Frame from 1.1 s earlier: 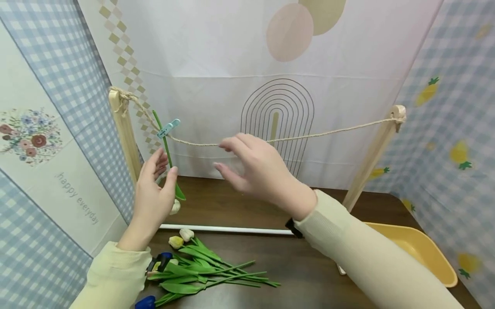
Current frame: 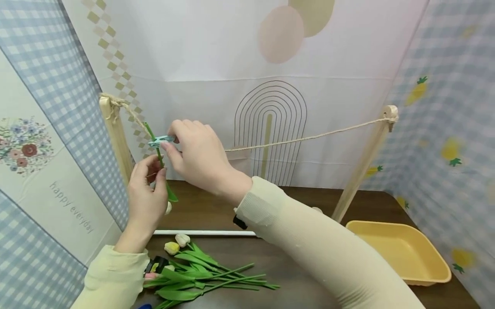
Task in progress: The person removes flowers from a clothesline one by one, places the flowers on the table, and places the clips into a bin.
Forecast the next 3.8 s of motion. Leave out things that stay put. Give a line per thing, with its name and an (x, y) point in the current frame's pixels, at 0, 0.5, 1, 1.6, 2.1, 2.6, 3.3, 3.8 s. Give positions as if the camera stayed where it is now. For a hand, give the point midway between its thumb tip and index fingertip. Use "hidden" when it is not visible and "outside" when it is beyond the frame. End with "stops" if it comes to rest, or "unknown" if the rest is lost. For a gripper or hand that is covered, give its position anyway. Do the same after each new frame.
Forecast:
white tulip with green stem: (162, 169) (165, 175) (173, 190) (186, 215) (198, 234) (203, 245) (212, 260) (211, 265)
light blue clothespin: (162, 141) (163, 139) (167, 147) (241, 194) (288, 210) (322, 221) (362, 235) (373, 240)
left hand: (165, 163) (167, 169) (177, 180) (199, 210) (212, 233) (217, 244) (227, 263) (227, 270)
right hand: (169, 143) (173, 145) (179, 152) (248, 196) (293, 212) (327, 226) (366, 237) (375, 239)

